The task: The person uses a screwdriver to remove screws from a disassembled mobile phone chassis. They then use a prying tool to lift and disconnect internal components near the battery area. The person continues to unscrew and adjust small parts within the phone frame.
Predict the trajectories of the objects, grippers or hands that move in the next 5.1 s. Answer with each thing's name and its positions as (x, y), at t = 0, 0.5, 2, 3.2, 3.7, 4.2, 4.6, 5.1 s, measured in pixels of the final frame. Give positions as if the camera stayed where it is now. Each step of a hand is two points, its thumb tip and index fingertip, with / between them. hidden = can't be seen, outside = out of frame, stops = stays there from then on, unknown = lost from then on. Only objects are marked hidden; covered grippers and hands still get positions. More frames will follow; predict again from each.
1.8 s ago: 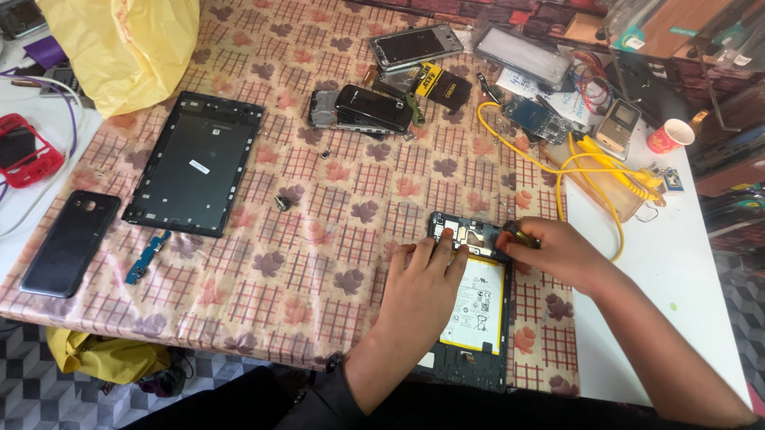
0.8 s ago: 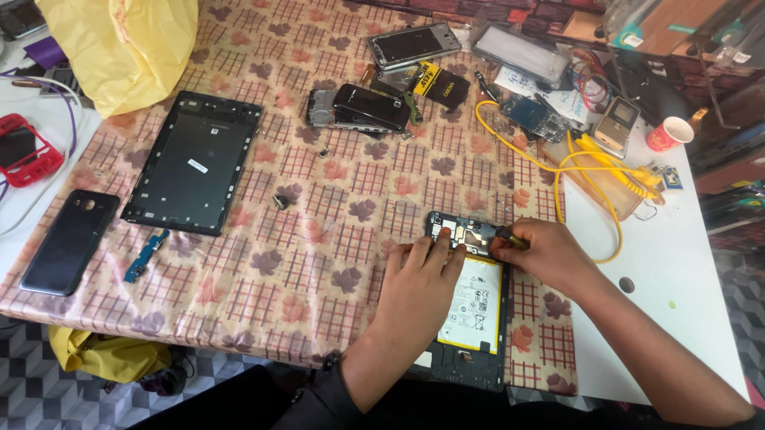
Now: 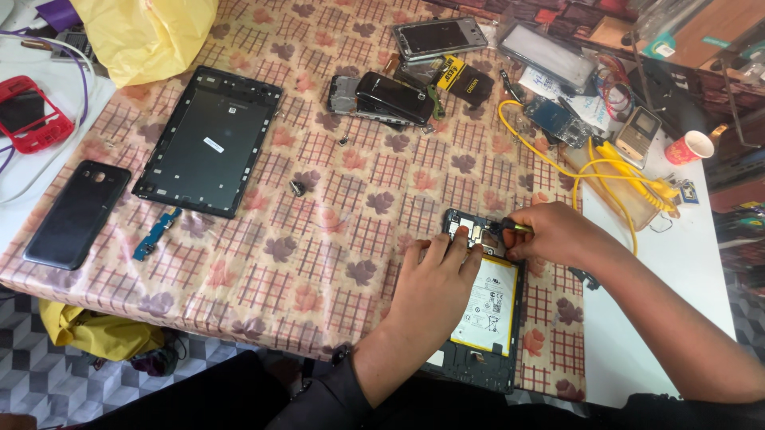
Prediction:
black and green screwdriver: (516, 228) (512, 229) (587, 241) (555, 247) (553, 246) (555, 243) (565, 241) (559, 245)
left hand: (466, 276)/(473, 243) (464, 276)/(473, 244) (466, 279)/(483, 246) (469, 277)/(487, 243) (475, 277)/(492, 248) (510, 263)/(503, 255) (497, 254)/(494, 251) (496, 248)/(494, 247)
right hand: (512, 258)/(516, 248) (510, 257)/(514, 248) (573, 240)/(585, 230) (560, 247)/(580, 224) (560, 243)/(580, 221) (562, 239)/(581, 217) (574, 236)/(594, 216) (568, 240)/(589, 219)

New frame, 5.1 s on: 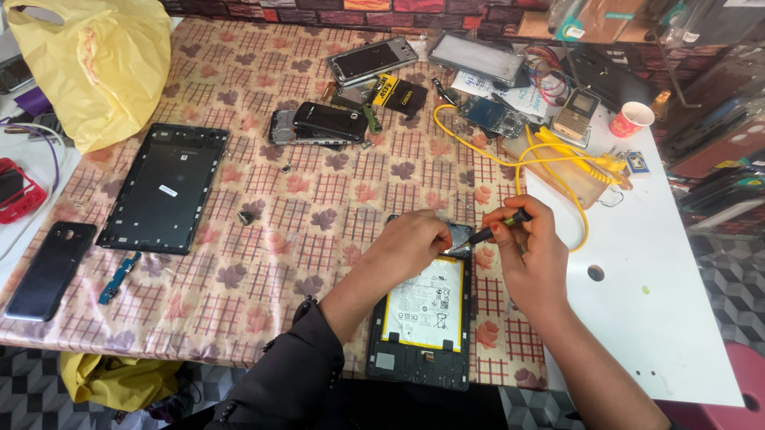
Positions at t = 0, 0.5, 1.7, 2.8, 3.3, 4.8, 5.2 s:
black and green screwdriver: (490, 232) (486, 234) (488, 233) (485, 234) (493, 232) (471, 232) (469, 231)
left hand: (443, 245)/(442, 244) (444, 251)/(444, 245) (444, 251)/(447, 245) (451, 253)/(449, 244) (449, 250)/(447, 244) (449, 250)/(447, 244) (453, 244)/(467, 225)
right hand: (497, 226)/(512, 203) (491, 231)/(506, 207) (493, 229)/(509, 207) (492, 231)/(508, 209) (497, 226)/(513, 206) (474, 232)/(469, 208) (481, 226)/(473, 200)

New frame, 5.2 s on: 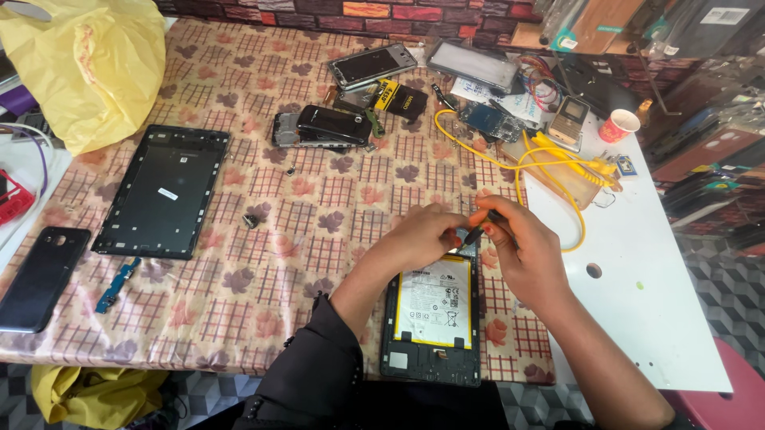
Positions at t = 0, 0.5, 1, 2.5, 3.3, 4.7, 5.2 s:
left hand: (456, 244)/(469, 226) (474, 250)/(468, 229) (475, 247)/(472, 224) (479, 251)/(471, 230) (475, 254)/(469, 232) (472, 242)/(475, 223) (470, 243)/(474, 228)
right hand: (489, 226)/(481, 200) (469, 228)/(481, 209) (482, 226)/(482, 205) (482, 225)/(501, 215) (483, 232)/(493, 217) (492, 225)/(489, 205) (491, 227)/(484, 207)

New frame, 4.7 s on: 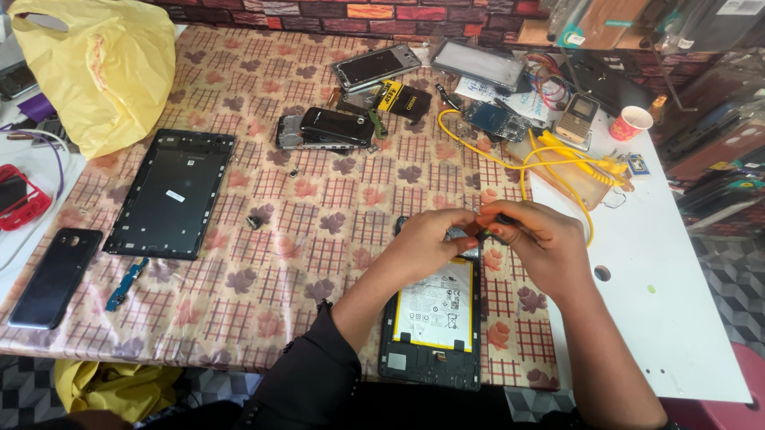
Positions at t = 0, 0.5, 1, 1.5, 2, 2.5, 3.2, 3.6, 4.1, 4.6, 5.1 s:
left hand: (473, 244)/(477, 225) (472, 245)/(476, 230) (478, 252)/(472, 230) (461, 252)/(466, 224) (438, 276)/(448, 238) (438, 278)/(453, 245) (441, 278)/(453, 243) (440, 278)/(452, 245) (468, 251)/(461, 235) (476, 251)/(462, 232) (469, 246)/(470, 232)
right hand: (492, 228)/(489, 207) (491, 230)/(484, 209) (480, 229)/(495, 217) (483, 243)/(480, 221) (476, 233)/(492, 217) (466, 228)/(472, 220) (473, 241)/(474, 235) (467, 235)/(479, 216) (467, 235)/(498, 197) (481, 228)/(491, 212) (481, 231)/(499, 213)

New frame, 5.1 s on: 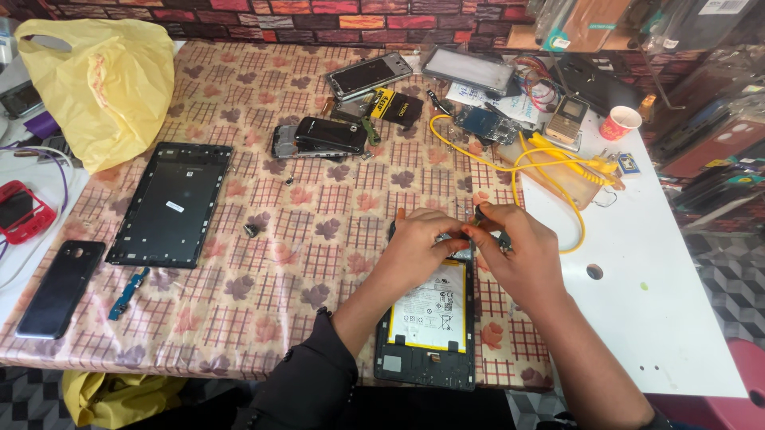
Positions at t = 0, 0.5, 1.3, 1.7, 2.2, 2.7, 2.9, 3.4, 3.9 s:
black and green screwdriver: (475, 223) (473, 222) (472, 225) (466, 227) (470, 222) (481, 223) (554, 213) (481, 230) (479, 233)
left hand: (462, 247)/(463, 233) (466, 247)/(453, 236) (462, 246)/(459, 235) (439, 299)/(431, 244) (436, 301)/(427, 251) (437, 302)/(428, 253) (436, 302)/(429, 251) (437, 300)/(439, 264) (437, 297)/(438, 264)
right hand: (473, 232)/(490, 214) (478, 230)/(489, 210) (474, 235)/(484, 212) (470, 242)/(482, 213) (466, 235)/(481, 204) (471, 235)/(496, 205) (538, 217)/(598, 187) (477, 240)/(504, 209) (477, 244)/(502, 217)

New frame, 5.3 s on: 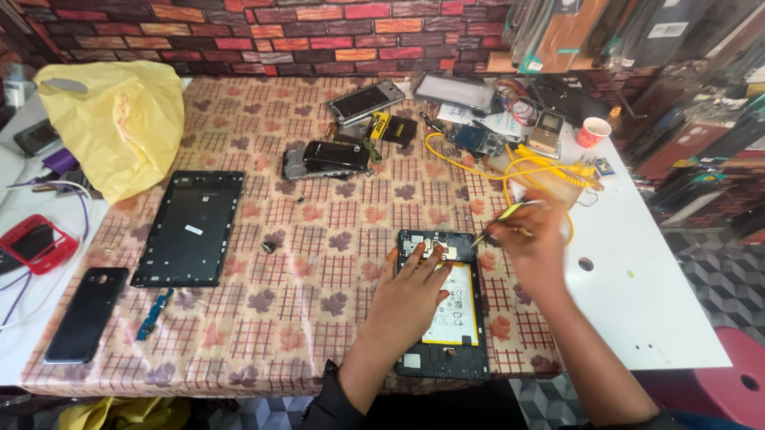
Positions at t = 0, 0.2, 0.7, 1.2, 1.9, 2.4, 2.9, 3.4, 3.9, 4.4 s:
black and green screwdriver: (502, 217) (574, 195) (508, 179) (473, 192) (473, 193) (469, 209) (471, 213) (475, 204) stops
left hand: (448, 292)/(447, 264) (461, 301)/(443, 261) (462, 295)/(441, 254) (460, 293)/(440, 249) (460, 294)/(442, 253) stops
right hand: (494, 228)/(525, 192) (569, 201)/(619, 174) (493, 192)/(487, 192) (466, 204)/(465, 196) (469, 199)/(471, 191) (469, 226)/(464, 219) stops

